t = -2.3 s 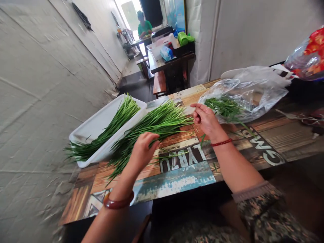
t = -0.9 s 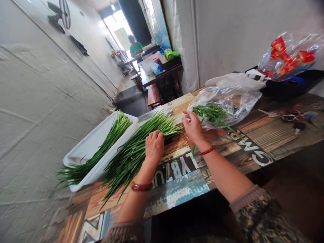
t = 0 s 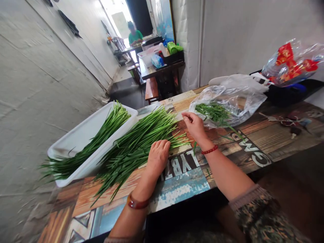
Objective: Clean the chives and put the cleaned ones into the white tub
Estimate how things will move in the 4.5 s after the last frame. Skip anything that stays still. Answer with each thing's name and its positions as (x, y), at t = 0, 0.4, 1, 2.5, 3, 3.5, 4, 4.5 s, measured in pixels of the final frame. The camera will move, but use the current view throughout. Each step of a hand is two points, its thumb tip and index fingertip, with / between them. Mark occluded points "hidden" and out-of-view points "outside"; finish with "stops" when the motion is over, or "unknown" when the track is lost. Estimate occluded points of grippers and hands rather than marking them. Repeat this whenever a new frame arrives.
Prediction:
bunch of green chives: (149, 153) (149, 153) (148, 157) (140, 118) (144, 114) (143, 122) (159, 109) (147, 122)
left hand: (167, 150)/(171, 144) (166, 150)/(170, 141) (164, 150)/(167, 146) (166, 151)/(161, 136) (158, 147)/(156, 139) (148, 143)/(150, 145) (159, 146)/(157, 152) (170, 150)/(167, 124)
right hand: (185, 118)/(181, 115) (181, 129)/(181, 133) (175, 135)/(174, 140) (162, 149)/(165, 148) (163, 145)/(165, 149) (161, 148)/(164, 153) (166, 138)/(167, 144) (161, 155)/(167, 160)

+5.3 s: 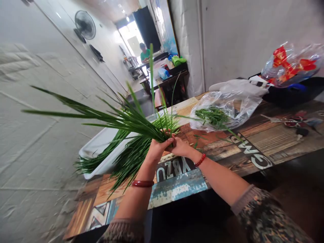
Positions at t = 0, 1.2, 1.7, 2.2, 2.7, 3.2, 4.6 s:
bunch of green chives: (136, 122) (151, 118) (148, 131) (160, 133) (159, 136) (145, 142) (154, 140)
left hand: (174, 139)/(170, 131) (173, 140)/(174, 135) (164, 139)/(165, 143) (168, 147)/(168, 147) (166, 145)/(166, 150) (150, 140)/(156, 144) (173, 177)/(181, 167)
right hand: (163, 150)/(160, 143) (167, 148)/(165, 150) (163, 157)/(166, 154) (166, 141)/(167, 138) (181, 127)/(182, 130) (176, 133)/(175, 134) (174, 169)/(179, 173)

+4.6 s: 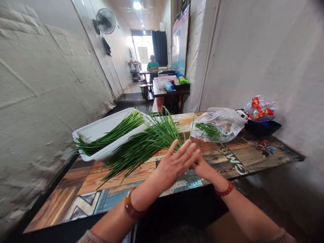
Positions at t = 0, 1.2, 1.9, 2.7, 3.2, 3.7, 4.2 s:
bunch of green chives: (170, 134) (141, 158) (156, 146) (152, 142) (149, 141) (160, 153) (141, 126)
left hand: (187, 162)/(197, 154) (120, 142)/(122, 146) (143, 130)/(144, 134) (141, 128)/(142, 133) (141, 128)/(141, 133) (156, 131)/(157, 135) (152, 117)/(149, 118)
right hand: (184, 159)/(186, 164) (209, 148)/(201, 144) (193, 139)/(184, 138) (193, 157)/(188, 157) (205, 143)/(199, 138) (182, 149)/(180, 147) (181, 148)/(179, 147)

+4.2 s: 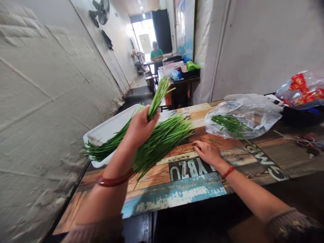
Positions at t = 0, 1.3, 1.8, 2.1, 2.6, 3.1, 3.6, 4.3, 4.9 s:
left hand: (160, 115)/(157, 117) (178, 150)/(178, 148) (181, 150)/(180, 137) (180, 151)/(179, 138) (180, 151)/(181, 143) (178, 154)/(181, 142) (180, 155)/(184, 149) (178, 155)/(181, 150) (181, 152)/(186, 143)
right hand: (196, 147)/(193, 145) (197, 141)/(195, 142) (204, 132)/(200, 131) (193, 135)/(188, 129) (196, 146)/(193, 143) (194, 134)/(189, 135) (196, 133)/(193, 136) (187, 162)/(182, 145) (193, 150)/(190, 148)

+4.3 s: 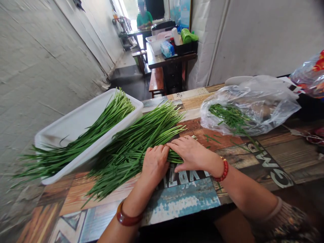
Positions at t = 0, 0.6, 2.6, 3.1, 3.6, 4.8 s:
bunch of green chives: (141, 163) (140, 163) (182, 98) (133, 110) (112, 138) (133, 166)
left hand: (165, 158)/(168, 151) (168, 155)/(173, 143) (193, 149)/(187, 137) (184, 146)/(181, 139) unknown
right hand: (174, 168)/(169, 146) (182, 151)/(179, 149) unknown

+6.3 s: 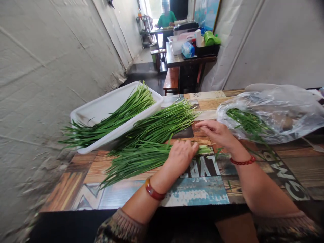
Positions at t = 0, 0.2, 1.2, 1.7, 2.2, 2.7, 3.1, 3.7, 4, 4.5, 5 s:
bunch of green chives: (154, 157) (157, 158) (157, 162) (155, 160) (153, 159) (151, 157) (146, 173) (195, 134) (192, 168) (155, 157) (145, 150)
left hand: (192, 150)/(195, 148) (197, 156)/(200, 153) (201, 162)/(202, 162) unknown
right hand: (201, 131)/(194, 128) (187, 138)/(176, 134) (211, 128)/(206, 124) (168, 150)/(166, 153) (184, 133)/(184, 131) (220, 147)/(220, 131) (187, 149)/(174, 148) outside/(293, 104) (260, 90)/(239, 117) unknown

